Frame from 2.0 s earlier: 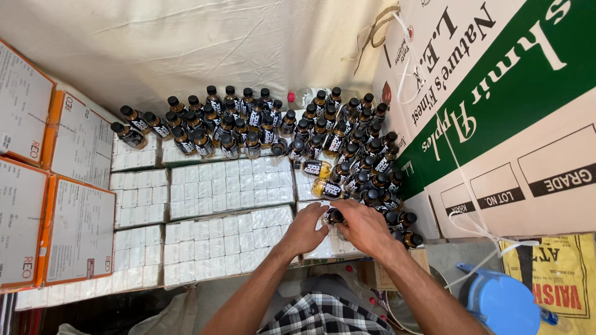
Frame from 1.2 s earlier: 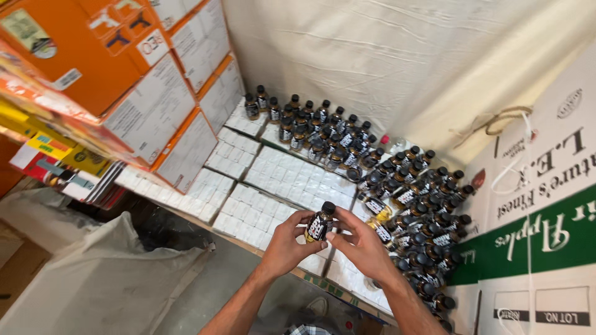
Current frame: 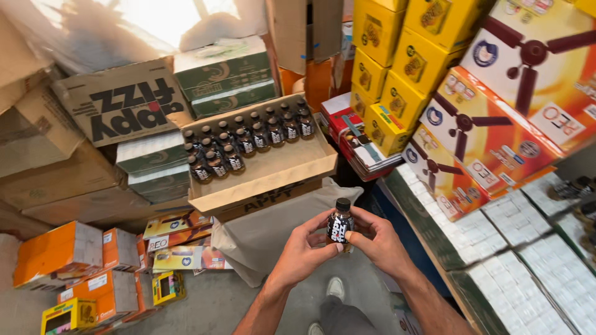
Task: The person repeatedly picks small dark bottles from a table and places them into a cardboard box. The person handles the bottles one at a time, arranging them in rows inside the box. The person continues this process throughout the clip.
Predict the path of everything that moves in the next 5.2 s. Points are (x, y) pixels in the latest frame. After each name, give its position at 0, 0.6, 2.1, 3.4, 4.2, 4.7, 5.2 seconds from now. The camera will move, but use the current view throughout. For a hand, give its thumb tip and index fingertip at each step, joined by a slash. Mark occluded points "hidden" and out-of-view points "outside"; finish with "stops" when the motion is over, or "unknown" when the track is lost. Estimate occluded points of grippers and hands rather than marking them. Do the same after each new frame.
small dark Appy Fizz bottle: (341, 225) (277, 167) (252, 153) stops
left hand: (341, 245)/(341, 210) (275, 176)/(267, 145) (218, 152)/(221, 135) (445, 300)/(455, 302) outside outside outside
right hand: (347, 232)/(338, 205) (270, 154)/(269, 144) (242, 135)/(243, 116) outside outside outside outside

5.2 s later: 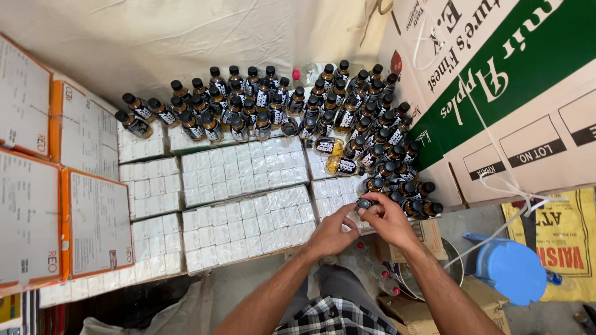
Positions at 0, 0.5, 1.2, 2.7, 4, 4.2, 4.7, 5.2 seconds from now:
small dark Appy Fizz bottle: (363, 208) (350, 209) (253, 283) outside outside stops
left hand: (356, 233)/(357, 206) (363, 232)/(345, 196) (248, 318)/(259, 284) outside outside outside outside outside
right hand: (361, 211)/(361, 199) (355, 195)/(353, 190) (239, 284)/(222, 274) outside outside outside outside outside/(251, 327)

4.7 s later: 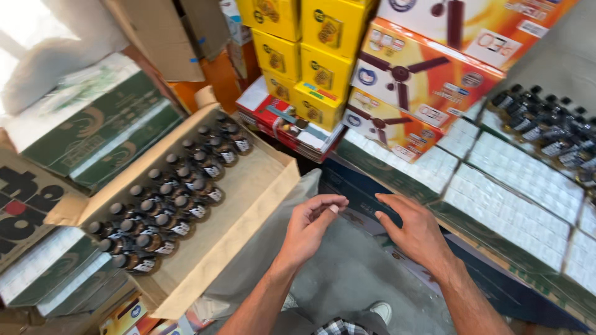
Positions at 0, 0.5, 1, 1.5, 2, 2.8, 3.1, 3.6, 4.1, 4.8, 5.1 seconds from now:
small dark Appy Fizz bottle: (484, 87) (484, 87) (484, 87) (484, 87) (484, 87) (497, 113) (515, 148) (557, 182) (477, 227) (284, 221) (241, 187)
left hand: (336, 210)/(345, 199) (529, 241)/(536, 240) (593, 254)/(589, 252) (540, 185)/(538, 180) (511, 88)/(495, 89) (508, 99)/(498, 99) (518, 159)/(523, 140) (581, 197)/(553, 178) (498, 253)/(475, 233) (288, 245)/(267, 222) (230, 203)/(224, 184)
right hand: (380, 214)/(375, 197) (583, 278)/(576, 258) outside (582, 191)/(575, 181) (499, 97)/(496, 92) (510, 106)/(506, 98) (540, 132)/(537, 124) outside/(580, 145) (502, 198)/(484, 195) (297, 226)/(281, 206) (240, 184)/(228, 164)

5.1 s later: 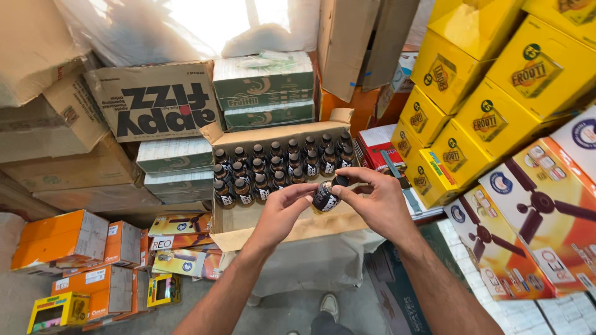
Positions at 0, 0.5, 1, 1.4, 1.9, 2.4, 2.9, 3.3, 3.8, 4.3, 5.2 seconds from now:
small dark Appy Fizz bottle: (328, 195) (318, 175) (315, 177) (314, 179) (321, 179) stops
left hand: (314, 199)/(320, 183) (286, 136)/(285, 133) (310, 161)/(308, 164) (307, 168)/(306, 168) (310, 173)/(314, 159) (393, 239)/(399, 233) outside outside outside outside outside
right hand: (333, 191)/(335, 171) (321, 169)/(315, 158) (317, 178)/(310, 163) (318, 178)/(312, 162) (342, 171)/(340, 156) (450, 286)/(455, 268) outside outside outside outside outside

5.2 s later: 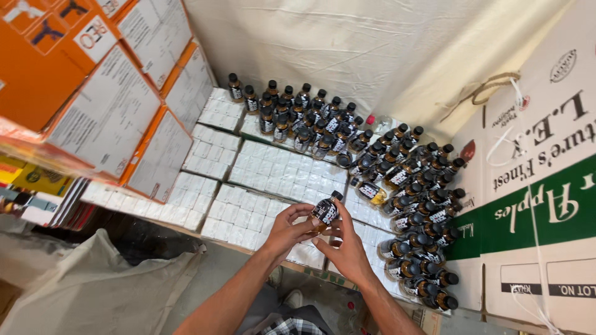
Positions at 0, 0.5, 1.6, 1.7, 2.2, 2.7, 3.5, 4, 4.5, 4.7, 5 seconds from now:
small dark Appy Fizz bottle: (325, 212) (245, 225) outside outside outside outside outside outside stops
left hand: (319, 222)/(315, 209) (228, 235)/(230, 228) outside outside outside outside outside outside outside outside outside
right hand: (315, 239)/(335, 200) (239, 257)/(243, 214) outside outside outside outside outside outside outside outside (46, 324)/(45, 297)

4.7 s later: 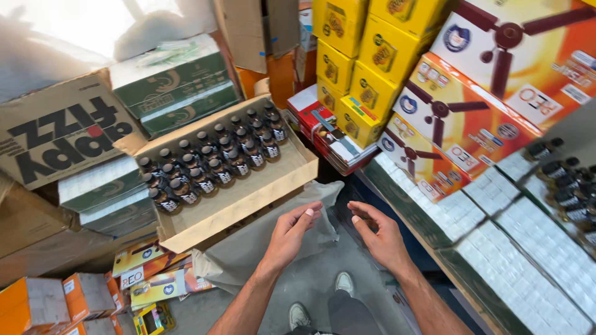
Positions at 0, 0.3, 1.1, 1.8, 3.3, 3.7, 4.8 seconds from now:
small dark Appy Fizz bottle: hidden hidden outside outside (554, 287) (390, 242) (280, 132)
left hand: (310, 211)/(320, 202) (382, 237)/(387, 217) outside outside (544, 288)/(529, 275) (385, 252)/(385, 232) (274, 160)/(268, 127)
right hand: (354, 219)/(349, 202) (429, 251)/(427, 230) outside outside (542, 318)/(562, 254) (384, 267)/(394, 208) (287, 127)/(280, 115)

